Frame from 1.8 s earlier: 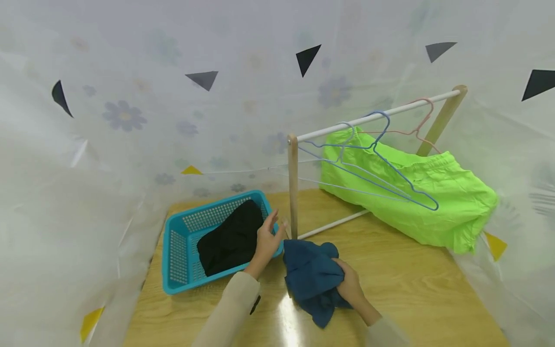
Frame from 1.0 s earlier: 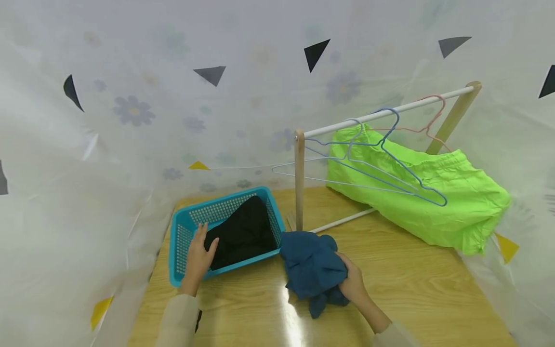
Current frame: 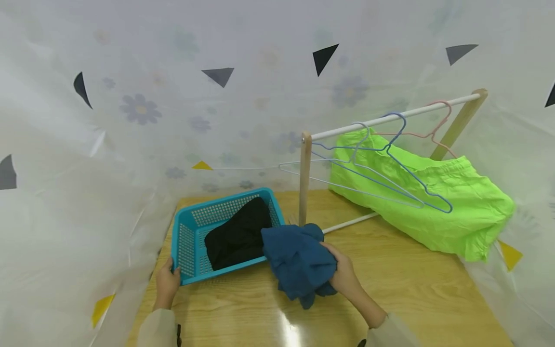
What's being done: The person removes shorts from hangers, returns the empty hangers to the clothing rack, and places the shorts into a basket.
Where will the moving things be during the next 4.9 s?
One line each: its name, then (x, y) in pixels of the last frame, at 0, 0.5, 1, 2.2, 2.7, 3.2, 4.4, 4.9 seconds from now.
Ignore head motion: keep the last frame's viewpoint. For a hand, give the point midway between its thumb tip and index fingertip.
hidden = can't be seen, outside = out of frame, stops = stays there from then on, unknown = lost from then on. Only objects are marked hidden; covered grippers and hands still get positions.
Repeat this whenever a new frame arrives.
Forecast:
dark blue shorts: (299, 261) (264, 226) (243, 212) (247, 226) stops
left hand: (175, 263) (174, 263) (175, 263) (175, 264) (174, 265) (212, 233) (305, 193) (306, 191)
right hand: (320, 252) (287, 219) (262, 209) (278, 223) (323, 260) (376, 270) (477, 202) (490, 178)

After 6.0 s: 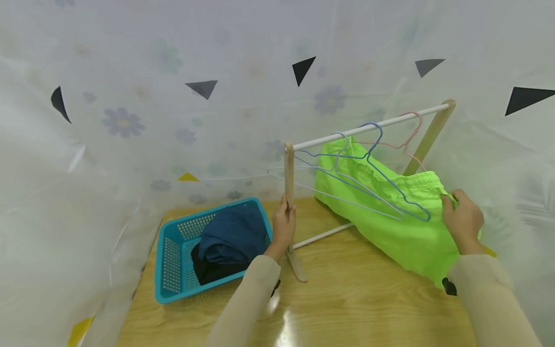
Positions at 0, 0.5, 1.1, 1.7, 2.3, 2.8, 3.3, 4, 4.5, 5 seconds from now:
neon green shorts: (399, 210) (408, 210) (426, 236) (428, 266) (407, 275) hidden hidden (372, 292) (355, 288) (330, 281)
pink hanger: (404, 151) (417, 147) (442, 168) (444, 208) (433, 239) hidden hidden (367, 247) (347, 236) (317, 241)
left hand: (292, 200) (293, 201) (292, 201) (293, 201) (293, 200) (293, 200) (293, 200) (297, 237) (288, 243) (302, 247)
right hand: (450, 196) (466, 193) (491, 222) (485, 271) (469, 306) unknown

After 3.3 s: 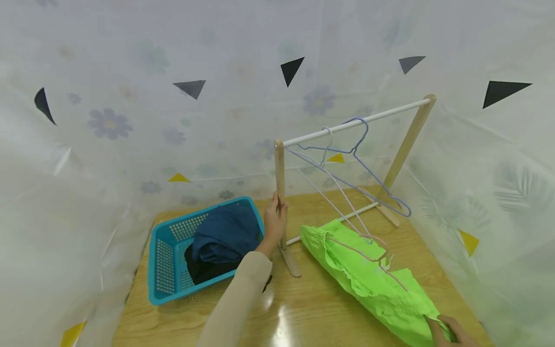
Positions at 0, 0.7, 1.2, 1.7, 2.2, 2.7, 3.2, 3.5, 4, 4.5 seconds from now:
neon green shorts: hidden (362, 281) (346, 278) (323, 273) (313, 274) (316, 272) (323, 274) (319, 277) (304, 286) (294, 292)
pink hanger: hidden (356, 238) (337, 229) (309, 235) (291, 236) (284, 233) (285, 228) (285, 225) (288, 227) (305, 238)
left hand: (284, 197) (290, 232) (280, 238) (294, 242) (278, 240) (258, 242) (255, 239) (254, 236) (261, 237) (276, 244)

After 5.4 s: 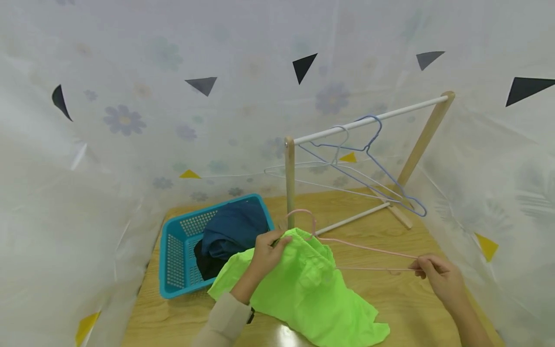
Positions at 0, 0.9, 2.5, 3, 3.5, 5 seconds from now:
neon green shorts: (302, 289) (308, 290) (311, 297) (317, 300) stops
pink hanger: (331, 249) (381, 252) hidden hidden hidden (406, 164)
left hand: (295, 243) (282, 236) (297, 249) (295, 221) (292, 195) (297, 195)
right hand: (418, 263) (503, 286) unknown

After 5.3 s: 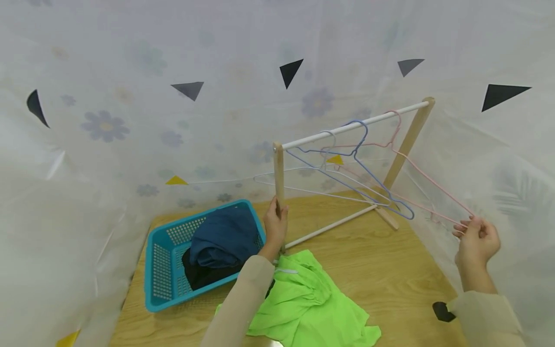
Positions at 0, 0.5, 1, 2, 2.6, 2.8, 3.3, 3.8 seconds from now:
neon green shorts: (309, 304) (309, 304) (298, 302) (293, 304) (300, 292) (304, 286) (306, 281) (294, 279)
left hand: (287, 200) (286, 200) (287, 201) (274, 212) (234, 224) (209, 229) (154, 266) (147, 284)
right hand: (476, 216) (418, 226) (303, 299) (317, 288) (321, 278) (324, 273) (323, 270) (313, 265)

